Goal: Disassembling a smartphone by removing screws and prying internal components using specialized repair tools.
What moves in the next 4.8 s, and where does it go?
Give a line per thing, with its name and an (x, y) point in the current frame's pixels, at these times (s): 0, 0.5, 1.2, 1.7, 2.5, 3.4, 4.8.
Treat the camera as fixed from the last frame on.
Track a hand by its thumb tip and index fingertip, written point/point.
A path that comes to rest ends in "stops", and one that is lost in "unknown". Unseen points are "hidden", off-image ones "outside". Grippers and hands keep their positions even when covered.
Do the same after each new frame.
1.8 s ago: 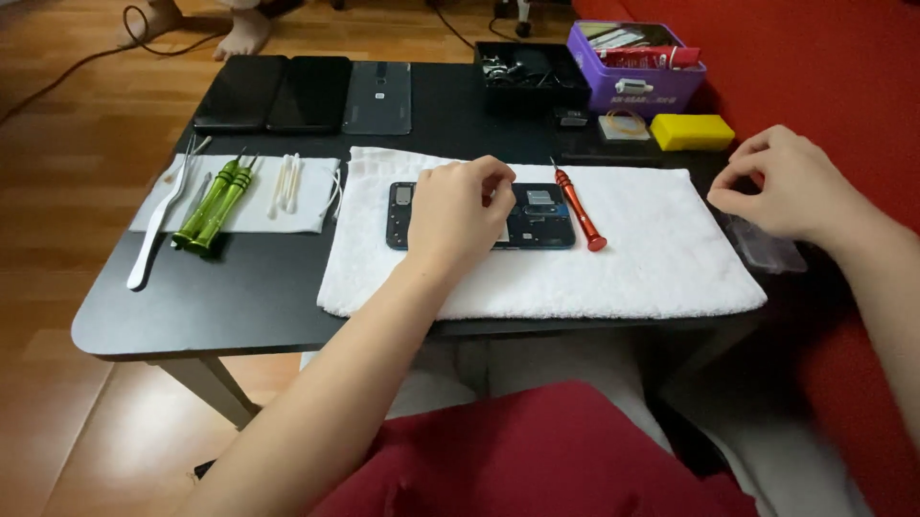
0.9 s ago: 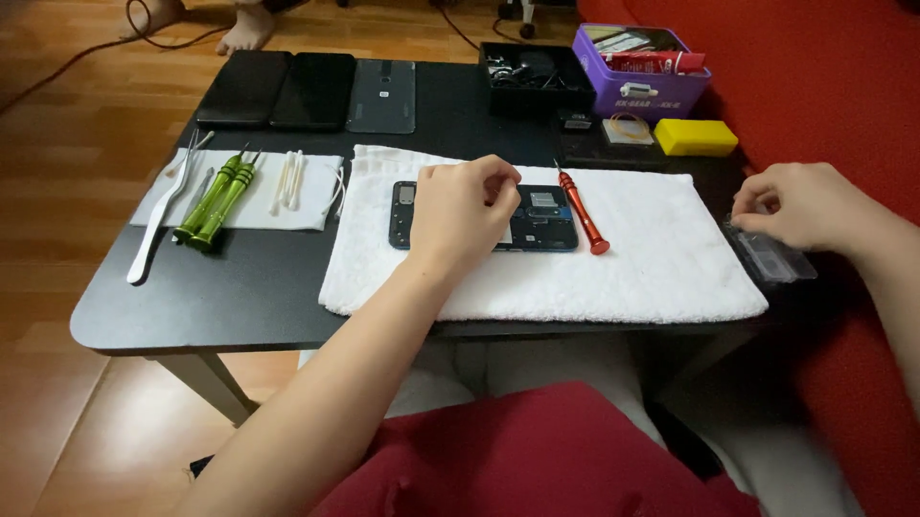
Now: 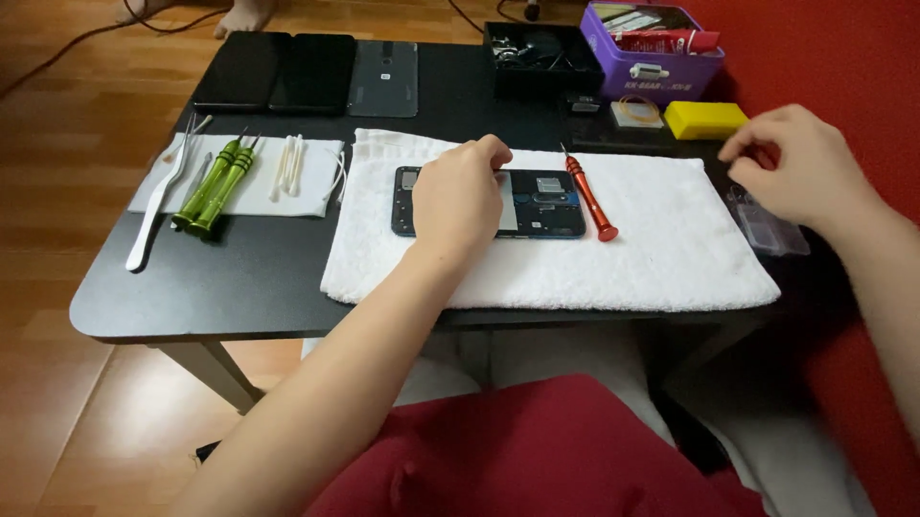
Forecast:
red precision screwdriver: (591, 198) (590, 202) (595, 177) (585, 135) (566, 140) (556, 137) (548, 132)
right hand: (743, 167)/(724, 163) (567, 172)/(570, 150) (621, 146)/(580, 132) (546, 149)/(548, 166) (526, 164)/(533, 179) (529, 167)/(514, 159) (526, 171)/(526, 149)

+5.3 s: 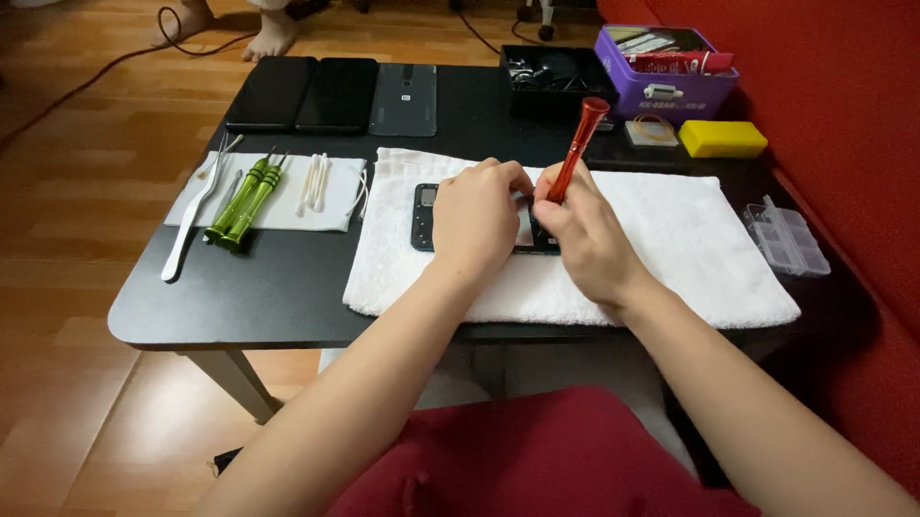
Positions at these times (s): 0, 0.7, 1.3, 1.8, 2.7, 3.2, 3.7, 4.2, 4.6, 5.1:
red precision screwdriver: (571, 161) (552, 154) (575, 178) (573, 164) (576, 166) (557, 157) (569, 159) (584, 170) (574, 159) (590, 183)
right hand: (540, 198)/(533, 206) (536, 189)/(527, 180) (541, 185)/(534, 211) (535, 190)/(538, 184) (541, 199)/(538, 201) (533, 194)/(529, 181) (552, 204)/(546, 162) (548, 191)/(545, 193) (547, 187)/(550, 164) (559, 206)/(547, 205)

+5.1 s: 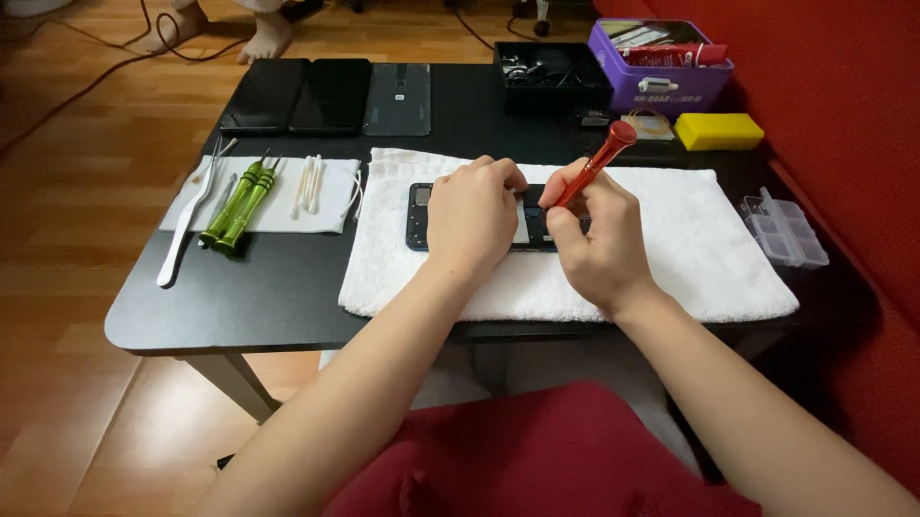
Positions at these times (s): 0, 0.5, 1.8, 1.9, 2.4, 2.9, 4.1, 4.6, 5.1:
red precision screwdriver: (584, 178) (584, 171) (583, 170) (575, 168) (576, 168) (578, 178) (578, 176) (567, 158) (580, 169)
right hand: (553, 201)/(541, 201) (551, 178)/(542, 189) (543, 183)/(545, 188) (541, 185)/(541, 186) (547, 192)/(536, 192) (538, 182)/(538, 206) (533, 187)/(539, 201) (539, 182)/(536, 171) (551, 192)/(542, 193)

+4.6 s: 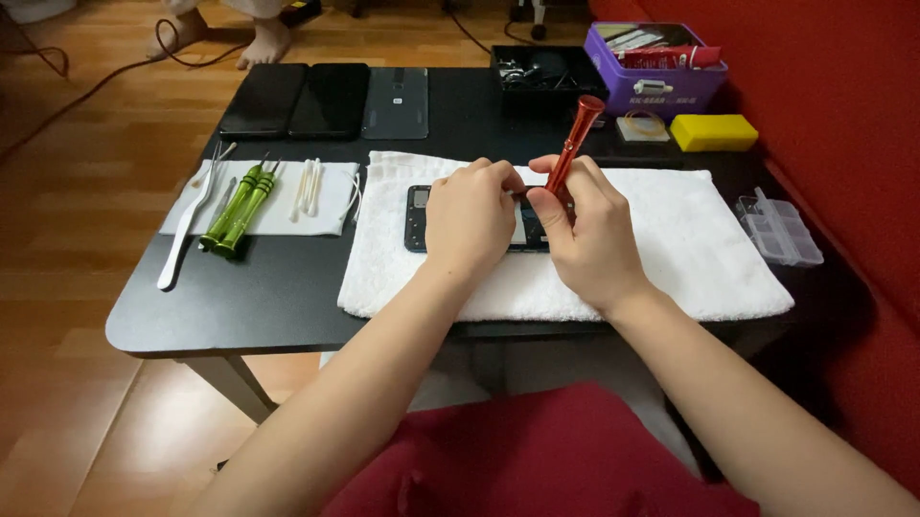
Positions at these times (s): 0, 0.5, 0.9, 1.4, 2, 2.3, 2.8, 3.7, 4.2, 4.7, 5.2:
red precision screwdriver: (563, 159) (577, 171) (581, 172) (573, 162) (578, 170) (573, 169) (562, 158) (577, 165) (560, 154) (571, 162) (584, 173)
right hand: (536, 184)/(533, 173) (548, 193)/(539, 195) (543, 181)/(539, 193) (548, 184)/(541, 180) (528, 194)/(544, 201) (527, 197)/(539, 179) (530, 194)/(535, 162) (536, 187)/(542, 191) (538, 186)/(532, 170) (553, 195)/(536, 184) (545, 178)/(534, 207)

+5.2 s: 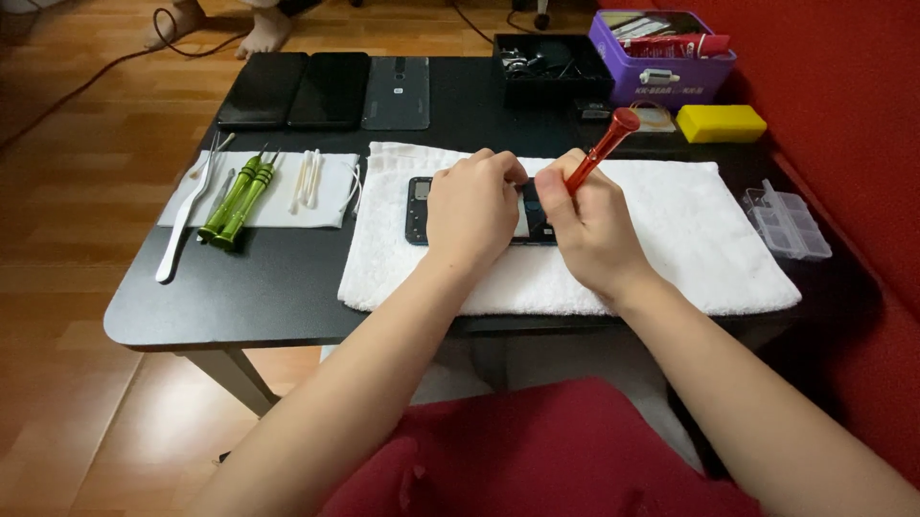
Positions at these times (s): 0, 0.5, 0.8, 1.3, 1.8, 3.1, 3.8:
red precision screwdriver: (588, 164) (561, 151) (566, 143) (583, 154) (573, 158) (589, 159) (597, 164)
right hand: (548, 169)/(536, 199) (528, 193)/(533, 213) (534, 198)/(539, 219) (524, 200)/(540, 209) (543, 222)/(546, 204) (539, 220)/(553, 212) (573, 208)/(565, 229)

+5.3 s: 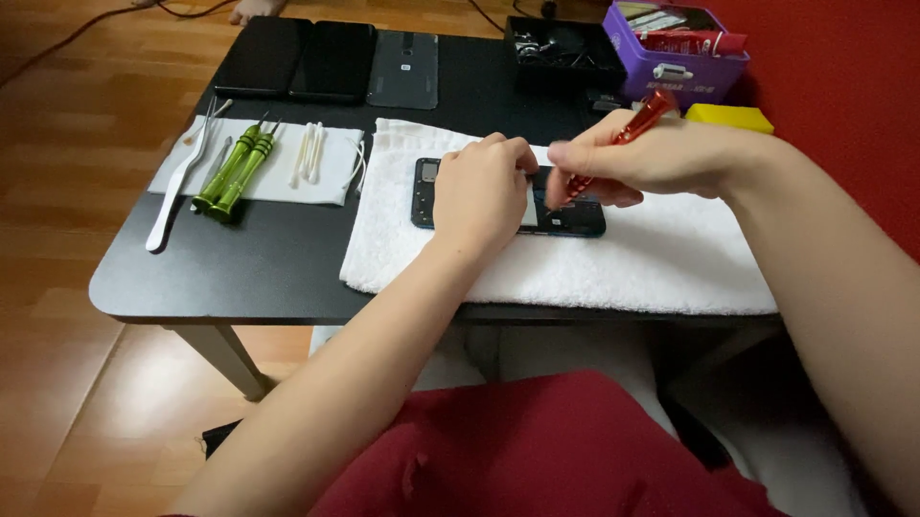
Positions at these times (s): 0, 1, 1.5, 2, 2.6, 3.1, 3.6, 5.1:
red precision screwdriver: (609, 152) (625, 169) (622, 156) (632, 164) (631, 166) (652, 204) (644, 217) (644, 217)
silver metal tweezers: (177, 177) (177, 177) (177, 177) (177, 177) (177, 177) (177, 177) (181, 178) (683, 223)
left hand: (512, 175)/(529, 168) (507, 169)/(532, 171) (510, 169)/(531, 172) (511, 171)/(530, 171) (513, 173)/(531, 167) (481, 126)/(509, 112) (192, 152)/(182, 157) (491, 141)/(501, 139)
right hand: (543, 162)/(570, 208) (594, 213)/(580, 227) (555, 179)/(567, 204) (579, 208)/(576, 203) (592, 218)/(578, 224) (663, 235)/(622, 196) (647, 168)/(599, 158) (670, 197)/(637, 193)

